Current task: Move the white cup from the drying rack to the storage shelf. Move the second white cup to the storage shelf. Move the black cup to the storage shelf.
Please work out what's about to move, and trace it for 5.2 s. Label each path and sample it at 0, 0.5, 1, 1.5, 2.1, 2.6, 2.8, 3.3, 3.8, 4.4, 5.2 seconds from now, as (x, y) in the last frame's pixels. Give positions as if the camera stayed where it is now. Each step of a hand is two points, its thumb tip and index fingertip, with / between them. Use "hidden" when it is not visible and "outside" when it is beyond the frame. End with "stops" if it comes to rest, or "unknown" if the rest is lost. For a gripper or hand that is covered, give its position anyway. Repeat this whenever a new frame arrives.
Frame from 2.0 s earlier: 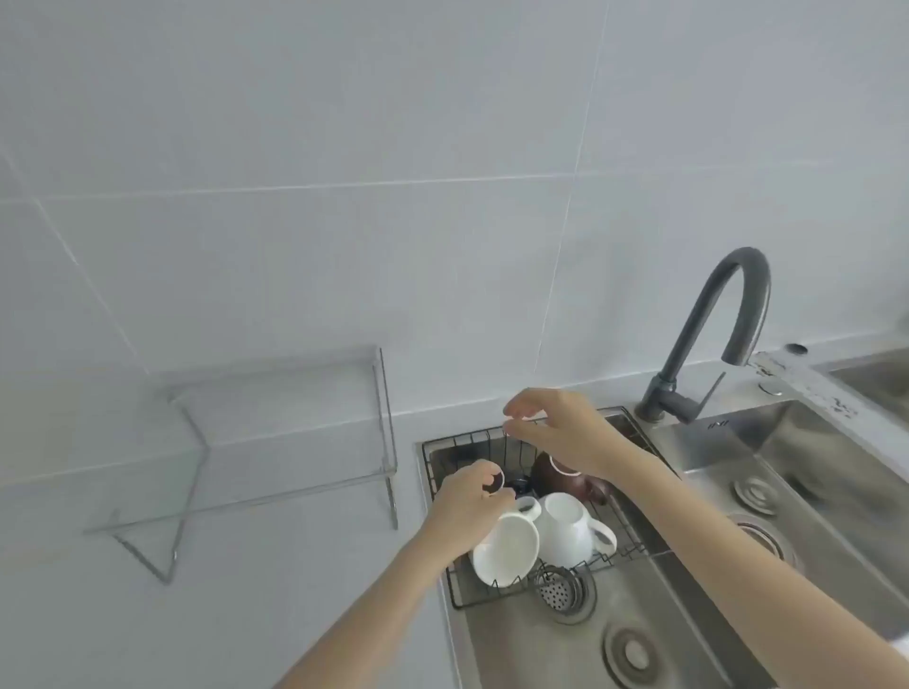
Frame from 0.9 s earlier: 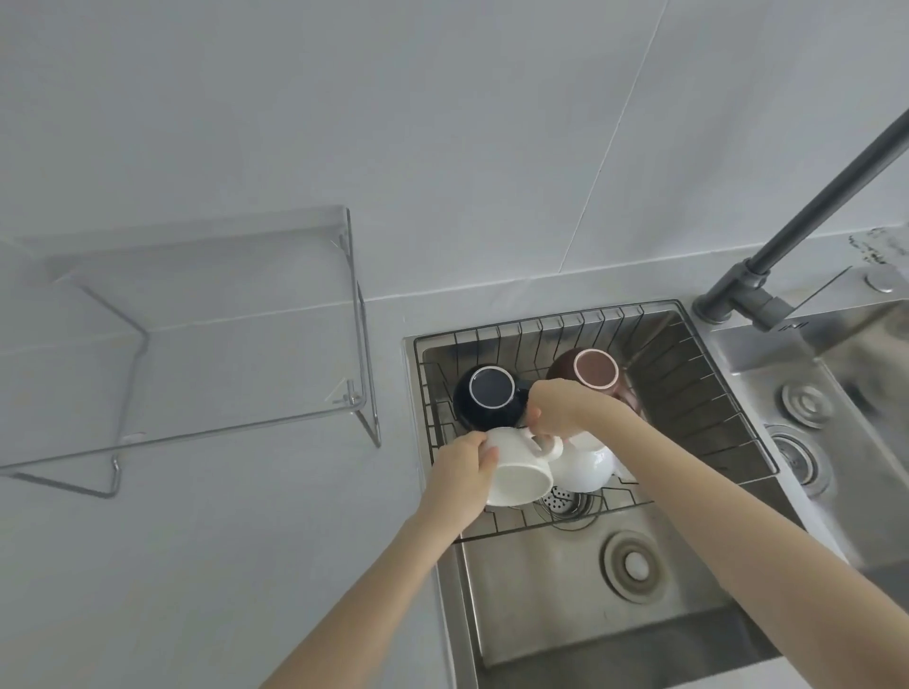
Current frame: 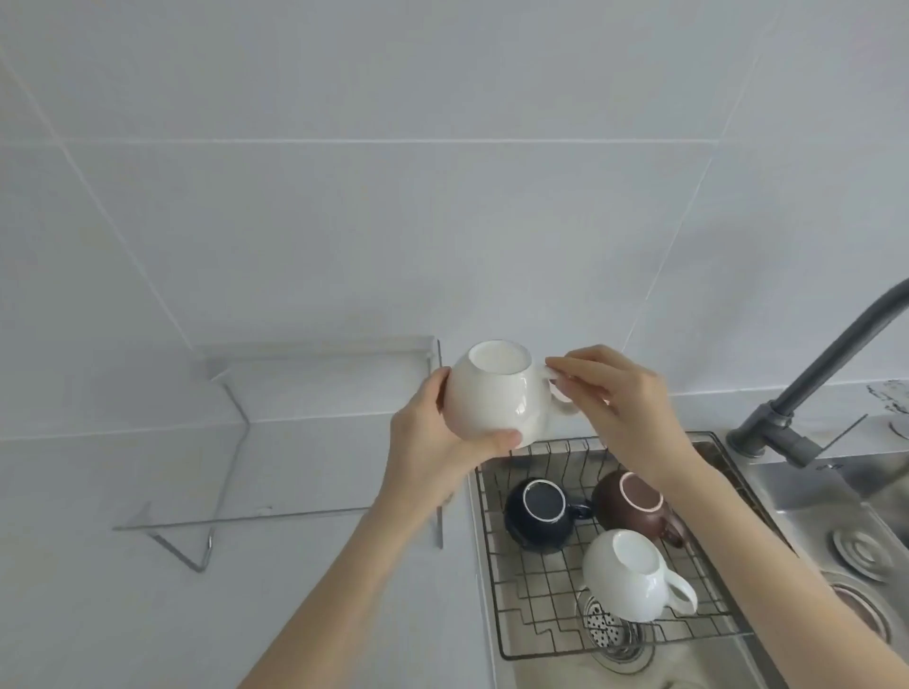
white cup: (497, 395) (379, 357) (380, 366) stops
white cup: (626, 574) (626, 574) (626, 574) (626, 574) (621, 572) (604, 524) (549, 461) (383, 435) (386, 442) stops
left hand: (524, 441)/(472, 368) (405, 381)/(359, 346) (410, 390)/(350, 364) (536, 457)/(523, 418) (643, 603)/(616, 533) (627, 562)/(590, 478) (569, 511)/(526, 410) (381, 481)/(369, 397) (380, 483)/(369, 406) (410, 452)/(379, 366) (562, 527)/(523, 473)
right hand: (562, 379)/(546, 364) (447, 358)/(415, 334) (438, 362)/(412, 340) (593, 382)/(576, 388) (677, 596)/(666, 578) (662, 547)/(656, 530) (609, 481)/(605, 462) (419, 442)/(421, 431) (417, 451)/(419, 436) (495, 417)/(484, 406) (583, 516)/(570, 502)

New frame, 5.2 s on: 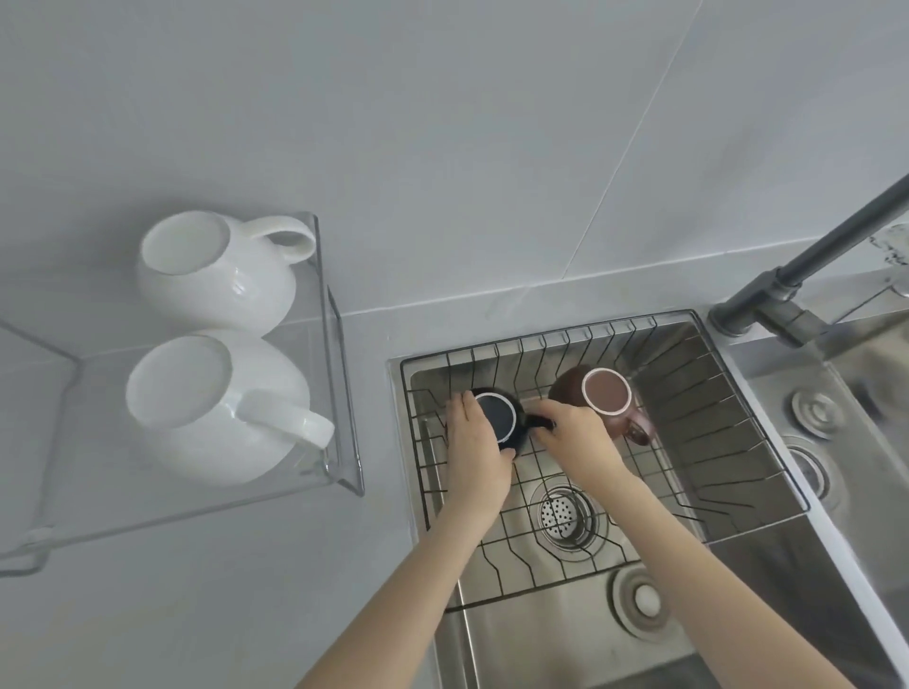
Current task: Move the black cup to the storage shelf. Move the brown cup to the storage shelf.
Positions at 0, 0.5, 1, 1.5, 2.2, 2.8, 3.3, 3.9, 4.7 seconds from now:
black cup: (497, 420) (499, 384) outside outside outside stops
brown cup: (595, 401) (595, 401) (595, 401) (595, 401) (595, 401) (595, 401) (595, 401) (599, 406) (372, 303)
left hand: (513, 447)/(467, 386) (534, 428)/(471, 337) outside outside outside (120, 290)/(50, 192) (595, 450)/(551, 375) (604, 439)/(586, 375) (407, 394)/(264, 195)
right hand: (539, 429)/(524, 413) (558, 404)/(546, 384) outside outside (6, 292)/outside (226, 152)/(181, 122) (651, 382)/(638, 359) (629, 430)/(633, 419) (454, 360)/(460, 336)

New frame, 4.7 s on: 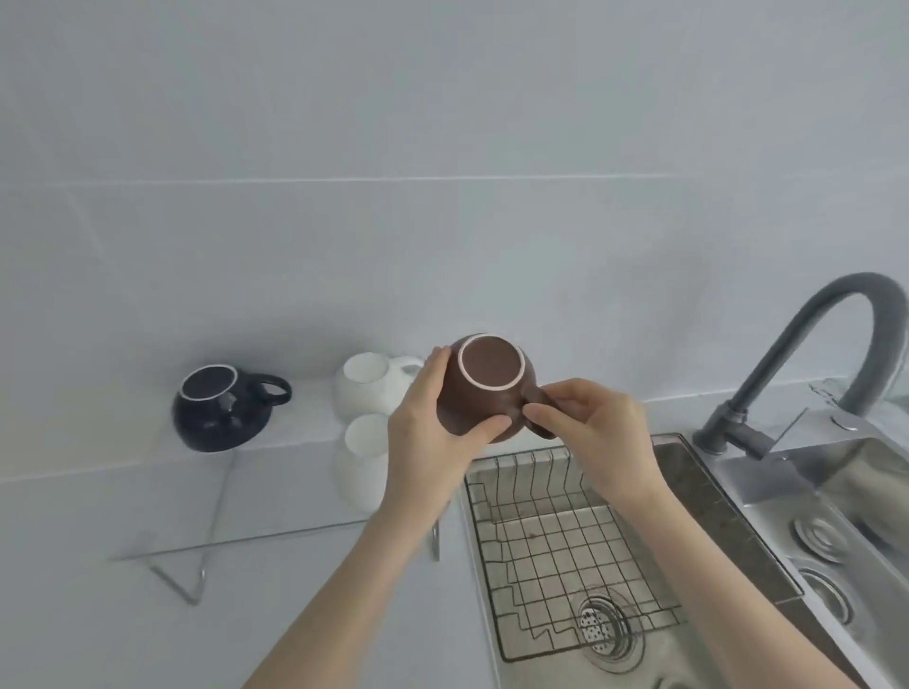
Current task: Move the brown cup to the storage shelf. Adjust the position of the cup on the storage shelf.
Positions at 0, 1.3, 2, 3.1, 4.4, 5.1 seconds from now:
brown cup: (487, 388) (183, 490) stops
left hand: (508, 423)/(454, 342) (179, 520)/(151, 455) (89, 460)/(156, 449) (90, 415)/(152, 407) (274, 355)/(314, 363) (310, 365)/(339, 372)
right hand: (528, 410)/(529, 402) (202, 498)/(212, 499) (220, 515)/(225, 490) (288, 383)/(285, 380) (417, 320)/(396, 330) (438, 360)/(417, 361)

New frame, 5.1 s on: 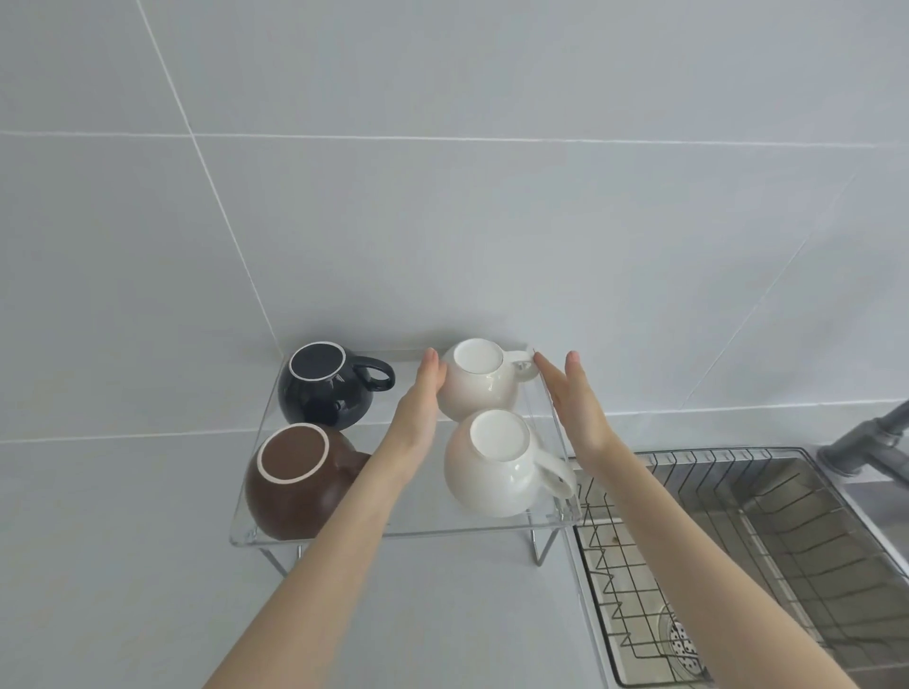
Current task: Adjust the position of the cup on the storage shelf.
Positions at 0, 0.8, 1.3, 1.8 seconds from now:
left hand: (431, 351)/(449, 358) (442, 416)/(487, 416) (426, 433)/(474, 455) (433, 456)/(468, 467)
right hand: (569, 354)/(533, 351) (613, 459)/(573, 443) unknown

